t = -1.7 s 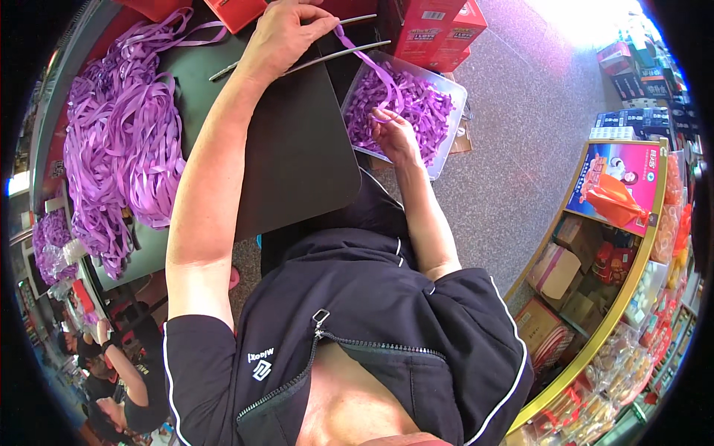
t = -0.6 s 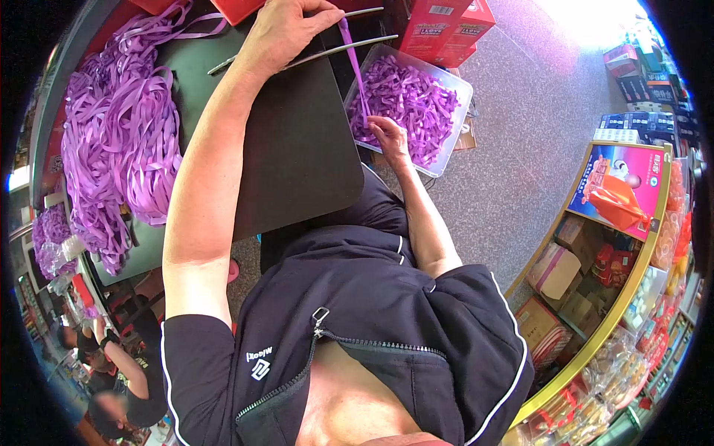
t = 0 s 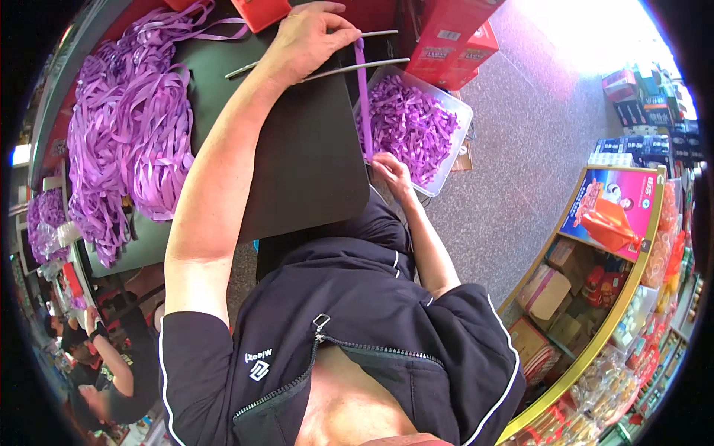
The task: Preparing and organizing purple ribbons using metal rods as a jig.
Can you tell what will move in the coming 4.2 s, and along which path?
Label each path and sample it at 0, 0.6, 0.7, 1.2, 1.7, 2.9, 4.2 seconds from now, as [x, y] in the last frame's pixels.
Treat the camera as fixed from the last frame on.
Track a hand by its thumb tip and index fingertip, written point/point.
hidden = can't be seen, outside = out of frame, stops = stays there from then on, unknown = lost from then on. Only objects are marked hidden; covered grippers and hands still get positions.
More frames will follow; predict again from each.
purple ribbon strip: [364, 98] [395, 146] [398, 150] [422, 127] [418, 138] [359, 8] [385, 99]
right hand: [375, 166]/[373, 163] [418, 273]/[422, 261] [416, 282]/[422, 268] [454, 262]/[477, 252] [442, 302]/[474, 267] outside [454, 174]/[426, 138]

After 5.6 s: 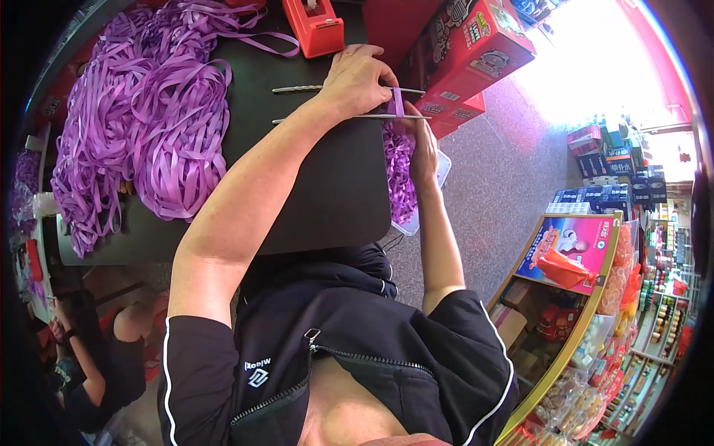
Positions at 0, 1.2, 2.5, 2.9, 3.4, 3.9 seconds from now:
left hand: [385, 92]/[393, 84] [379, 64]/[396, 74] [387, 63]/[406, 73] [392, 66]/[421, 65] [385, 67]/[416, 68] [377, 61]/[410, 65]
right hand: [426, 119]/[408, 106] [435, 109]/[425, 103] [354, 3]/[358, 16] [347, 20]/[352, 32] stops

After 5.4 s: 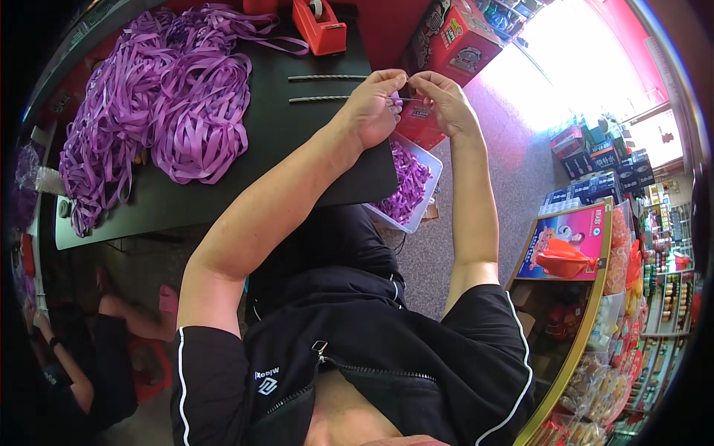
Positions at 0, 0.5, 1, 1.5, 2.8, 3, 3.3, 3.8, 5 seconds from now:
left hand: [399, 74]/[398, 74] [381, 63]/[392, 67] stops
right hand: [417, 79]/[408, 80] [395, 85]/[396, 91] [392, 90]/[400, 92] [420, 84]/[412, 95] [397, 98]/[381, 95] [398, 93]/[384, 92] [405, 89]/[394, 94] [415, 82]/[395, 94] [419, 88]/[411, 96]

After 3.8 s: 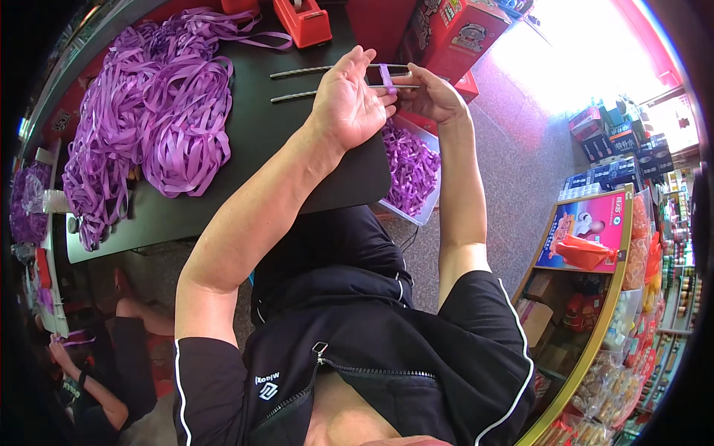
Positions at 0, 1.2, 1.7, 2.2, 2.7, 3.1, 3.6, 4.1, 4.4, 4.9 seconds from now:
right hand: [411, 65]/[390, 80] [415, 71]/[408, 81] [411, 74]/[410, 79] [376, 82]/[366, 86] [376, 78]/[367, 80] [417, 72]/[423, 81] [394, 73]/[401, 74] [396, 69]/[400, 70] [395, 79]/[406, 85] [394, 70]/[393, 78]

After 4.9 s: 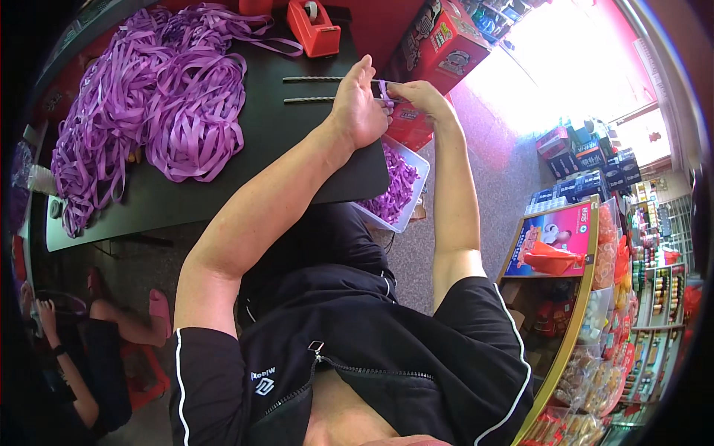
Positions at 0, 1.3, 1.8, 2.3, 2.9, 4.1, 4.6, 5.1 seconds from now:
purple ribbon strip: [384, 94] [382, 102] [384, 104] [387, 102] [398, 109] hidden hidden hidden
purple ribbon strip: hidden hidden hidden hidden hidden hidden [168, 99] [261, 29]
left hand: [365, 56]/[376, 72] [347, 110]/[353, 94] [348, 115]/[358, 95] [347, 116]/[358, 94] [348, 116]/[358, 95] [174, 227]/[158, 207] [186, 230]/[168, 208] [179, 232]/[158, 210]
right hand: [390, 86]/[387, 94] [378, 83]/[374, 85] [403, 94]/[400, 103] [388, 109]/[385, 115] [393, 89]/[388, 88] [316, 40]/[303, 35] [175, 97]/[167, 94] outside

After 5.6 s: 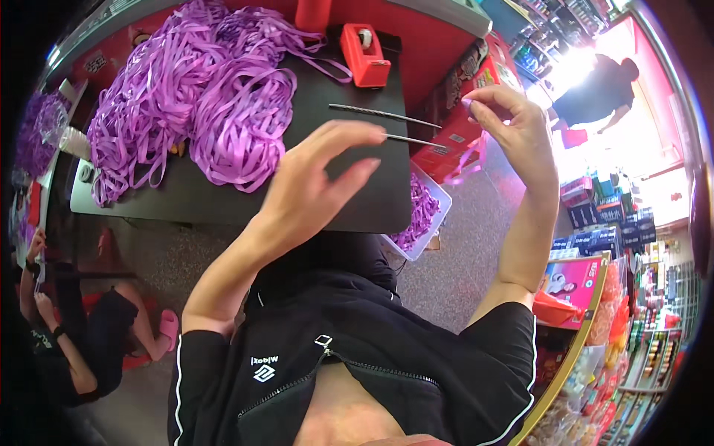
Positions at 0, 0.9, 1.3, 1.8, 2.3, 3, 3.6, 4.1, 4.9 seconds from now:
purple ribbon strip: [480, 145] [503, 178] [489, 174] [478, 149] [441, 127] [411, 131] [409, 130] [409, 128] [400, 144]
left hand: [369, 168]/[376, 137] [485, 151]/[487, 149] [498, 168]/[494, 151] [480, 135]/[485, 135] [438, 104]/[441, 108] [416, 120]/[409, 115] stops
right hand: [473, 108]/[469, 100] [509, 158]/[504, 151] [500, 157]/[496, 155] [486, 168]/[476, 165] [445, 148]/[440, 144] [410, 142]/[407, 135] [411, 143]/[405, 136] [409, 132]/[404, 126] [394, 167]/[395, 163]

